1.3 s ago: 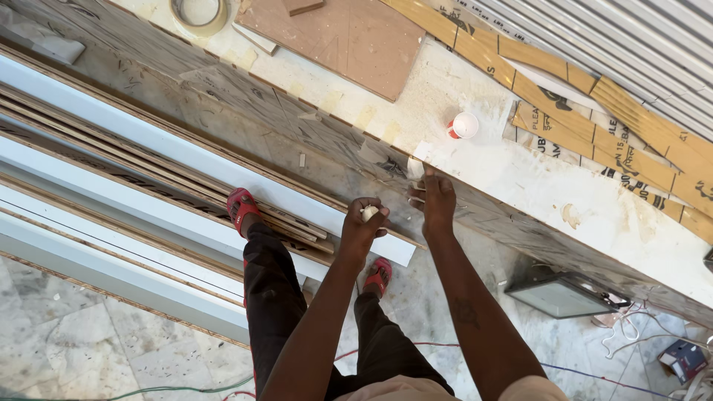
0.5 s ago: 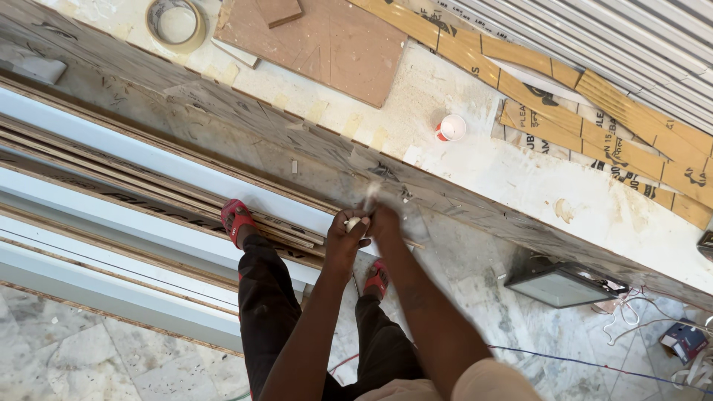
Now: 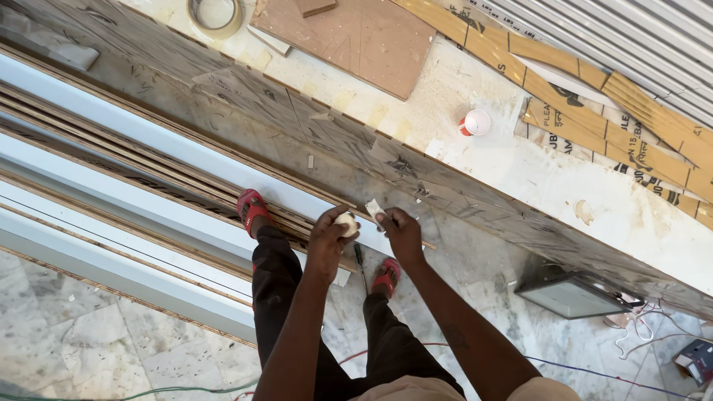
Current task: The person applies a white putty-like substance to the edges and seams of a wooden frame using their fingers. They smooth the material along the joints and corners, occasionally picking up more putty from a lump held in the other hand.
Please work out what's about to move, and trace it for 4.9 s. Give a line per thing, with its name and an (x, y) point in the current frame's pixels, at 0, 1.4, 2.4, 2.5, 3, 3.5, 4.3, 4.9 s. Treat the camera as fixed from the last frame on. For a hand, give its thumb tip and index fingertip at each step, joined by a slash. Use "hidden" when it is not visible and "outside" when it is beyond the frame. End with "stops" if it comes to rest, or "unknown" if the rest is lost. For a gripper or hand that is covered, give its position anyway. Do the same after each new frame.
crumpled ball of masking tape: (346, 224) (344, 233) (334, 237) (338, 244) (334, 246) (337, 251) (346, 248) (344, 228)
masking tape strip: hidden hidden (413, 132) (411, 133) (409, 138) (421, 151) (398, 151) (397, 155)
left hand: (343, 225)/(347, 208) (350, 230)/(343, 226) (343, 232)/(342, 231) (341, 228)/(339, 238) (330, 228)/(329, 235) (333, 235)/(336, 240) (345, 235)/(348, 231) (344, 233)/(345, 217)
right hand: (379, 217)/(379, 223) (420, 141)/(413, 130) (421, 128)/(413, 123) (420, 133)/(411, 128) (411, 139)/(410, 134) (426, 149)/(427, 145) (401, 160)/(401, 157) (392, 172)/(391, 169)

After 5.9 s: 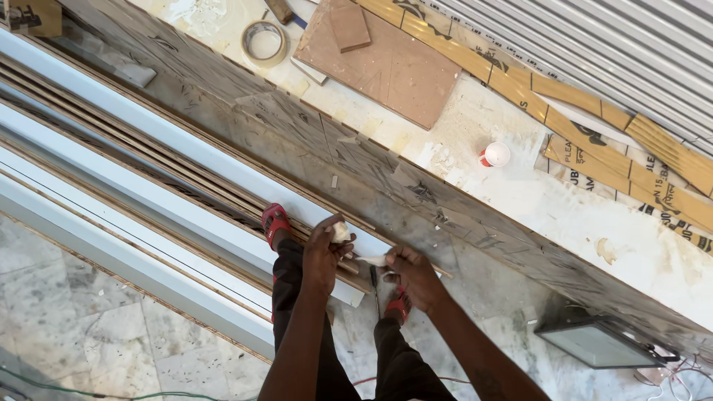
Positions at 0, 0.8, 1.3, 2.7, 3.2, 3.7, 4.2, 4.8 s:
crumpled ball of masking tape: (340, 232) (356, 231) (360, 229) (325, 163) (332, 165) (325, 158) (322, 152) (319, 153)
masking tape strip: (398, 145) (398, 145) (398, 145) (389, 149) (385, 163) (376, 169) (360, 175) (343, 182)
left hand: (329, 227)/(340, 218) (343, 224)/(350, 219) (347, 217)/(357, 213) (332, 165)/(334, 150) (337, 169)/(340, 149) (328, 161)/(328, 145) (310, 151)/(323, 142) (309, 150)/(325, 145)
right hand: (390, 257)/(387, 258) (370, 233)/(370, 235) (361, 239)/(367, 223) (382, 147)/(381, 141) (373, 147)/(372, 139) (357, 176)/(356, 165) (336, 241)/(331, 233) (345, 173)/(343, 176)

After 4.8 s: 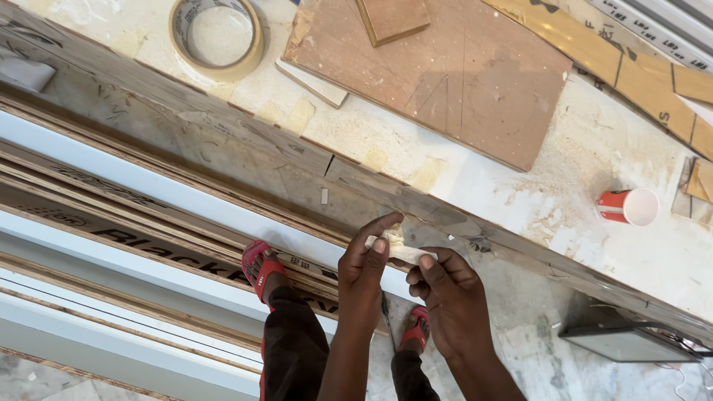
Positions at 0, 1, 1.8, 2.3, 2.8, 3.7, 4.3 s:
crumpled ball of masking tape: (391, 238) (385, 254) (359, 234) (348, 225) (338, 219) (370, 237) (377, 257)
masking tape strip: (426, 174) (426, 174) (405, 210) (410, 212) (449, 284) (405, 234) hidden
left hand: (382, 241)/(393, 219) (394, 250)/(402, 245) (369, 231)/(366, 211) (340, 224)/(347, 202) (329, 226)/(332, 199) (353, 238)/(367, 215) (353, 238)/(364, 227)
right hand: (427, 260)/(419, 259) (445, 180)/(460, 170) (409, 232)/(412, 236) (412, 235)/(412, 240) (460, 299)/(460, 296) (424, 233)/(424, 233) (393, 262)/(403, 225)

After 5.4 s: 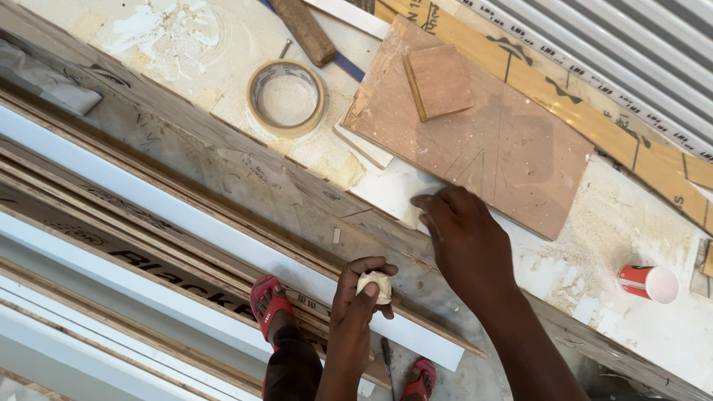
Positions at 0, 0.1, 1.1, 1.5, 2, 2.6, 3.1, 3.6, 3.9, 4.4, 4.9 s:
crumpled ball of masking tape: (374, 286) (373, 286) (362, 281) (365, 281) (362, 272) (321, 272) (331, 270) hidden hidden hidden (386, 292)
masking tape strip: (413, 215) (413, 215) (398, 227) (394, 231) (403, 238) (393, 245) (397, 249) (410, 246) (448, 256) (425, 256) (382, 257)
left hand: (371, 282)/(381, 262) (371, 281)/(381, 262) (357, 274)/(369, 261) (360, 274)/(372, 261) (357, 274)/(356, 244) (311, 275)/(315, 252) (324, 279)/(320, 254) (379, 277)/(383, 261) (396, 283)/(395, 267) (389, 279)/(392, 273) (406, 280)/(392, 245)
right hand: (424, 221)/(419, 205) (419, 216)/(416, 200) (434, 213)/(441, 202) (415, 236)/(418, 236) (410, 249)/(414, 244) (403, 270)/(406, 257) (407, 280)/(407, 256) (393, 300)/(419, 249) (398, 304)/(420, 255) (405, 313)/(406, 262) (394, 305)/(404, 256)

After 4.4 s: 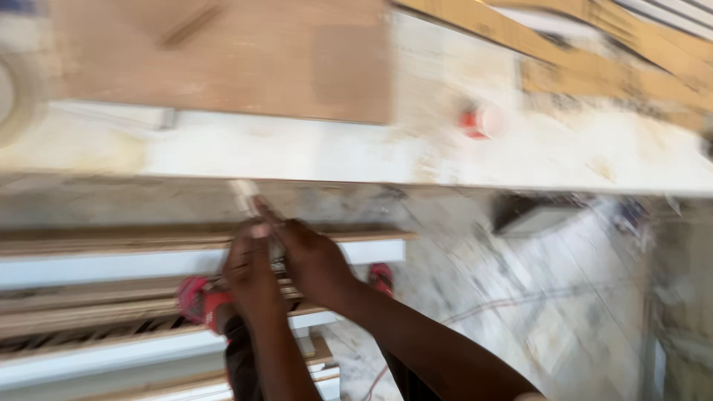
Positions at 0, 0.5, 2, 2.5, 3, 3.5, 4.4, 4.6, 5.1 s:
crumpled ball of masking tape: hidden (254, 248) (261, 247) (272, 271) (245, 240) (219, 252) (305, 342) (357, 363) outside
masking tape strip: (245, 194) (257, 189) (234, 194) (255, 217) (272, 248) (238, 256) hidden hidden hidden
left hand: (260, 233)/(264, 224) (264, 226)/(241, 197) (236, 213)/(248, 192) (249, 244)/(265, 228) (232, 252)/(236, 223) (216, 284)/(217, 227) (273, 338)/(285, 314) (318, 400)/(324, 364) outside
right hand: (295, 255)/(265, 207) (282, 254)/(266, 202) (287, 254)/(258, 212) (293, 292)/(274, 244) (293, 236)/(295, 238) (275, 237)/(280, 244) (335, 292)/(328, 249) (378, 328)/(357, 306) outside

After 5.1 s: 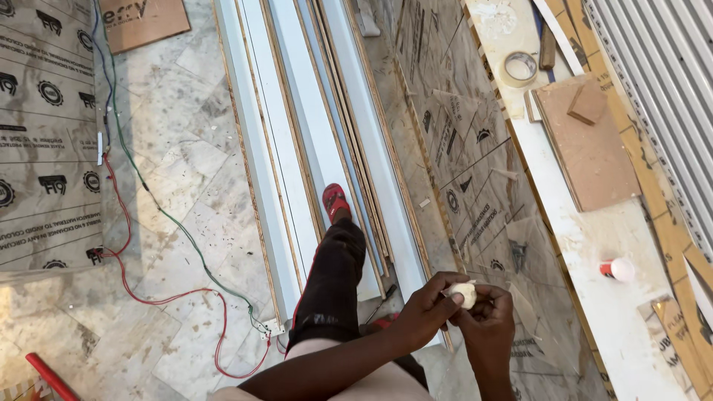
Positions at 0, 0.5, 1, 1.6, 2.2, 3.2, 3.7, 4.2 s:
crumpled ball of masking tape: (462, 294) (440, 252) (403, 191) (421, 136) (374, 22) (498, 62) (488, 86) (471, 94)
left hand: (456, 293)/(465, 282) (439, 236)/(441, 245) (415, 189)/(416, 190) (431, 131)/(433, 135) (385, 17)/(385, 25) (508, 62)/(499, 73) (494, 90)/(492, 96) (480, 99)/(476, 101)
right hand: (456, 302)/(476, 289) (431, 263)/(444, 243) (500, 144)/(525, 118) (512, 159)/(548, 128) (508, 154)/(552, 128) (523, 143)/(535, 131) (519, 133)/(520, 136) (511, 127)/(510, 131)

